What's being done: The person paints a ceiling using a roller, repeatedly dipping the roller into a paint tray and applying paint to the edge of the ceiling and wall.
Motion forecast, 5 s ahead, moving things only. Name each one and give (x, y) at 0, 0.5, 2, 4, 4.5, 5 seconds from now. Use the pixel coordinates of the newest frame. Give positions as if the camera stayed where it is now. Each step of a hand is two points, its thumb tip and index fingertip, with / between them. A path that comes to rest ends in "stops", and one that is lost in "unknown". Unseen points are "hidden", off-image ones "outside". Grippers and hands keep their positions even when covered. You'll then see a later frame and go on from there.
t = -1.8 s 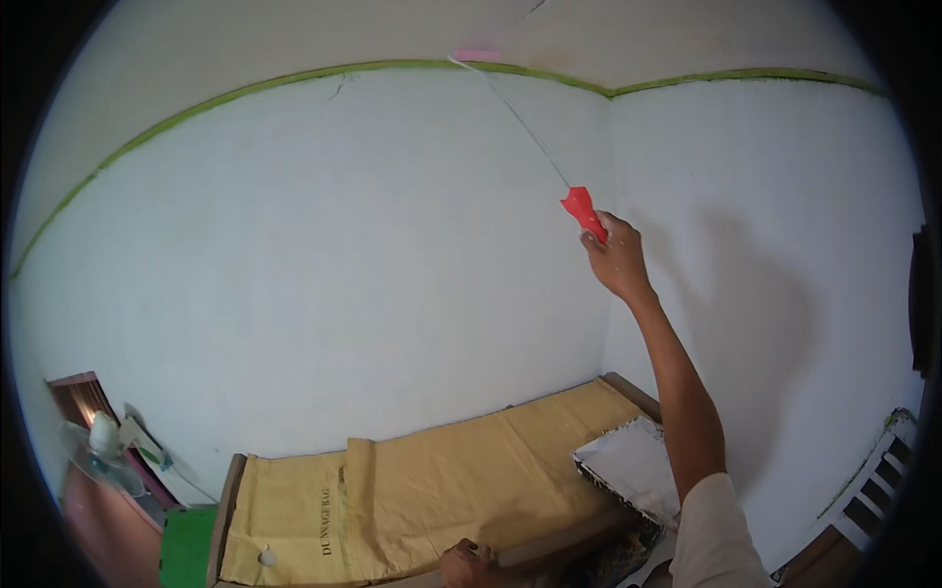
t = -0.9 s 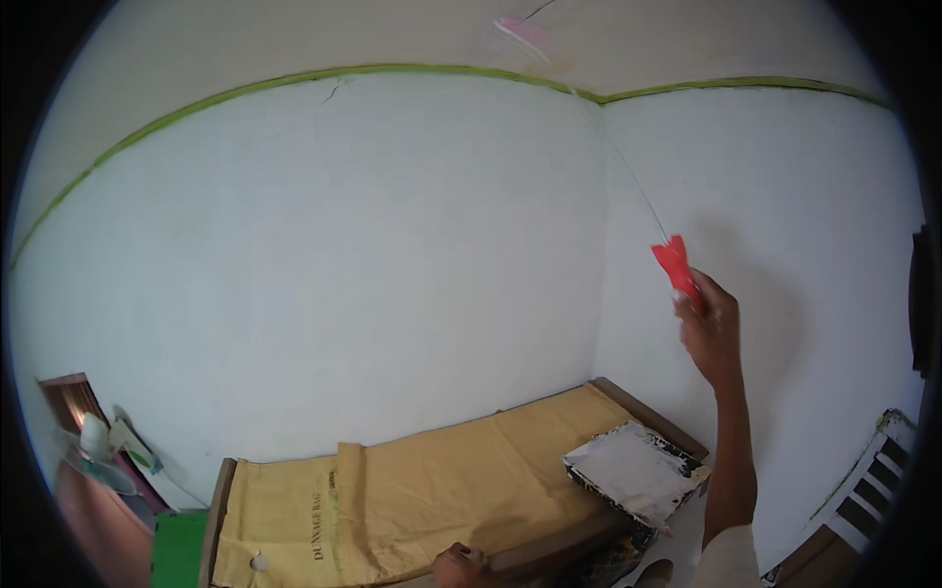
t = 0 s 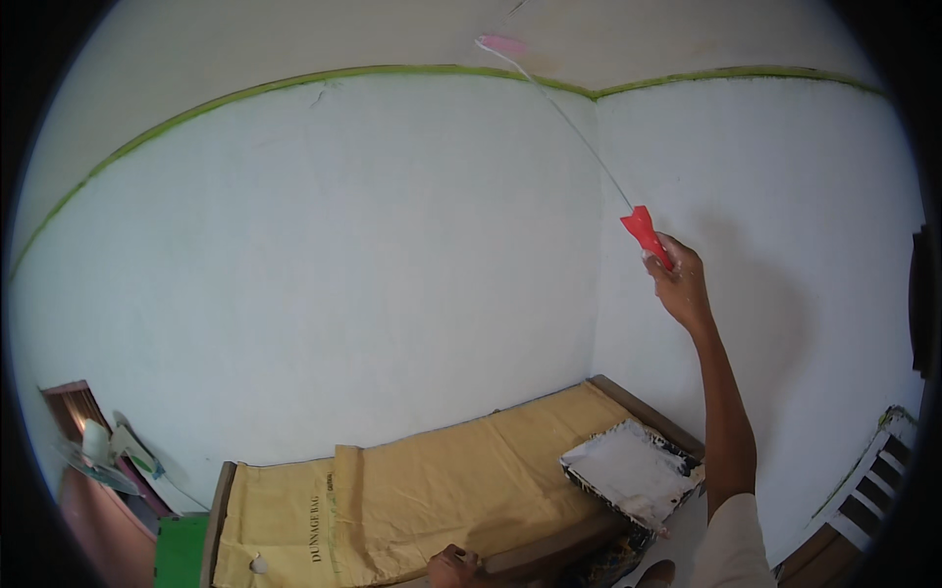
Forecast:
long paint roller with red handle and pink sleeve: (590, 148) (595, 142) (710, 167) (593, 187) (565, 190) (580, 193)
right hand: (647, 254)/(648, 243) (650, 236)/(651, 225) (759, 351)/(757, 320) (649, 399)/(656, 365) (626, 456)/(639, 405) (613, 446)/(634, 402)

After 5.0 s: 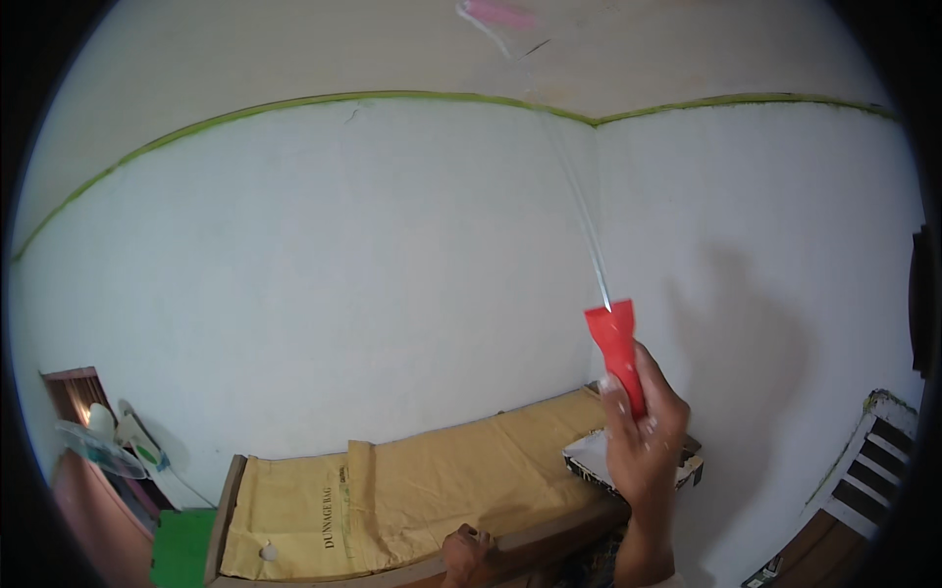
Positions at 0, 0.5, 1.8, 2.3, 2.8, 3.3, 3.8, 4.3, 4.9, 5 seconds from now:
long paint roller with red handle and pink sleeve: (578, 203) (571, 200) (495, 189) (660, 222) (726, 203) (666, 188) (676, 190) (730, 217) (587, 177) (590, 178)
right hand: (609, 376)/(621, 345) (600, 371)/(612, 342) (539, 327)/(552, 300) (674, 411)/(686, 381) (733, 393)/(738, 373) (704, 333)/(706, 314) (715, 343)/(714, 325) (751, 381)/(755, 353) (631, 275)/(632, 265) (634, 274)/(634, 266)

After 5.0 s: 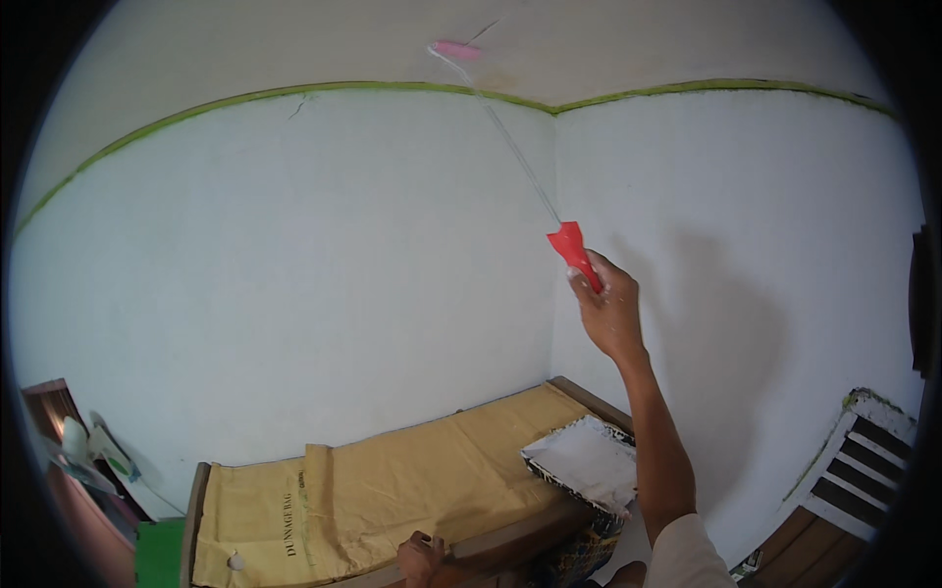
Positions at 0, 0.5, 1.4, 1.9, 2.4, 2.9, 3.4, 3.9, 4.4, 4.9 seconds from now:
long paint roller with red handle and pink sleeve: (527, 165) (522, 166) (670, 481) (673, 499) (657, 483) (667, 485) (694, 491) (678, 485) (665, 478) (700, 489)
right hand: (578, 272)/(579, 262) (576, 275)/(578, 265) (732, 540)/(740, 527) (737, 535)/(747, 523) (726, 509)/(733, 501) (741, 510)/(748, 502) (778, 508)/(781, 495) (758, 503)/(763, 491) (743, 493)/(749, 483) (788, 498)/(791, 487)

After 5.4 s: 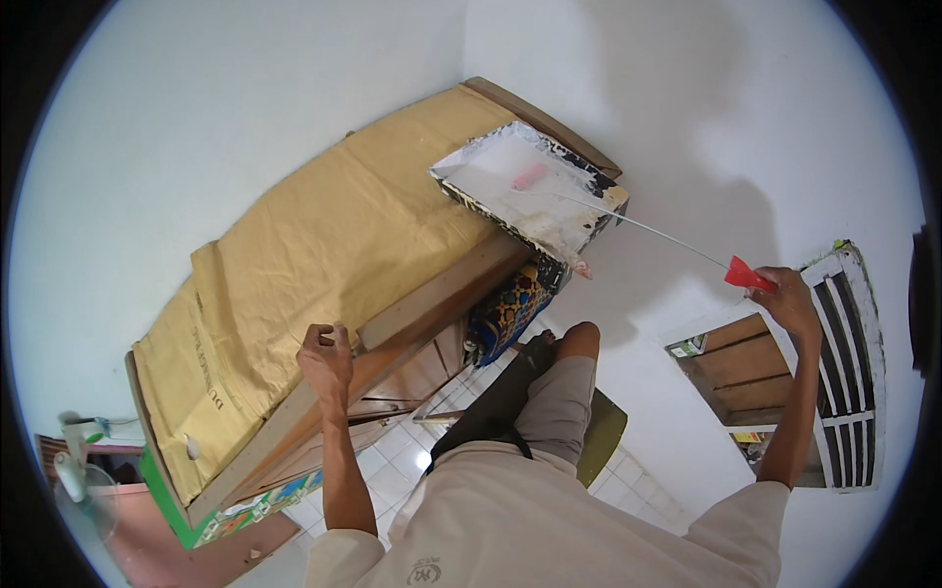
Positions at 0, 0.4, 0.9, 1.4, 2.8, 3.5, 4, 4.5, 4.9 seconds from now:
long paint roller with red handle and pink sleeve: (651, 229) (636, 224) (682, 254) (677, 264) hidden hidden hidden hidden hidden
right hand: (752, 295)/(756, 278) (732, 284)/(738, 268) (784, 322)/(786, 310) (763, 337)/(770, 330) outside outside outside outside outside

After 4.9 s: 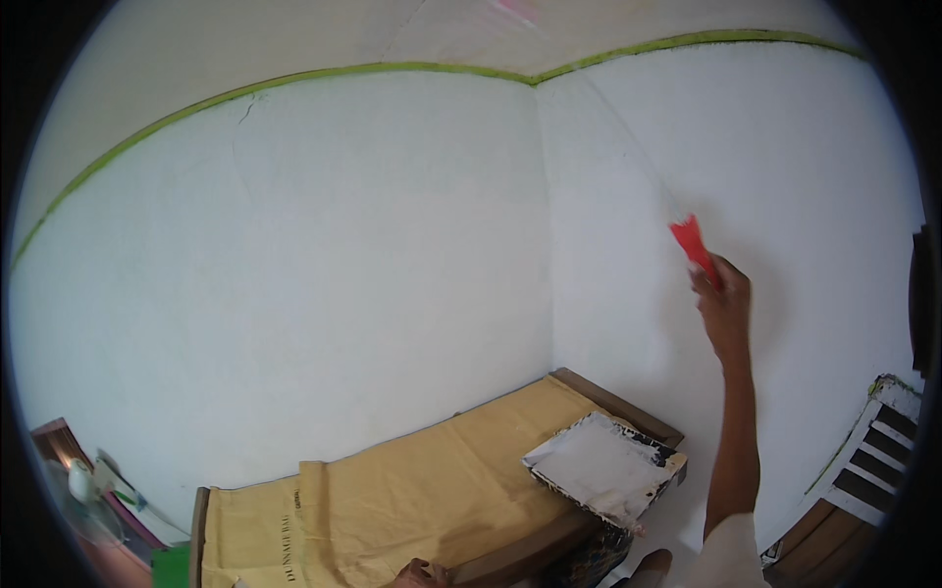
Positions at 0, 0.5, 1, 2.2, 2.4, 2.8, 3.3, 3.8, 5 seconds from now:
long paint roller with red handle and pink sleeve: (631, 138) (616, 132) (623, 135) (510, 135) (509, 138) (523, 135) (549, 134) (562, 138) (584, 139)
right hand: (690, 263)/(690, 266) (682, 241)/(684, 244) (676, 257)/(678, 253) (561, 208)/(569, 211) (559, 207)/(570, 209) (574, 210)/(582, 213) (602, 209)/(611, 215) (610, 208)/(618, 212) (631, 229)/(637, 229)

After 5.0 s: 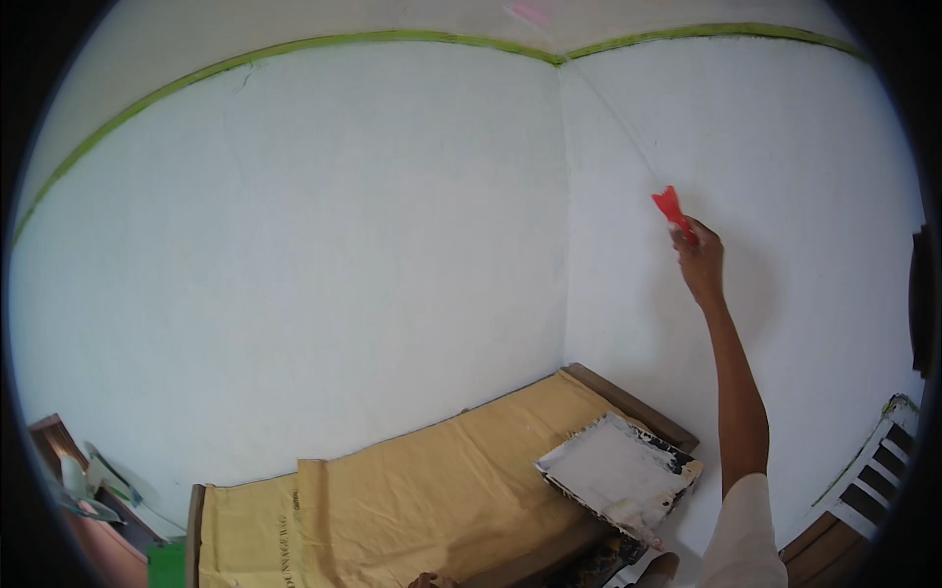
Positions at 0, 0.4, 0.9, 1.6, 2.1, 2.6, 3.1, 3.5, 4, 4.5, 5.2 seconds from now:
long paint roller with red handle and pink sleeve: (623, 122) (559, 116) (744, 141) (773, 418) (746, 476) (707, 513) (690, 512) (717, 520) (716, 517) (720, 523) (732, 520)
right hand: (671, 224)/(674, 224) (610, 193)/(619, 196) (784, 321)/(773, 324) (729, 558)/(738, 552) (769, 570)/(778, 559) (760, 566)/(772, 548) (750, 557)/(761, 541) (781, 561)/(791, 542) (782, 554)/(794, 537) (790, 560)/(800, 544) (805, 553)/(811, 533)

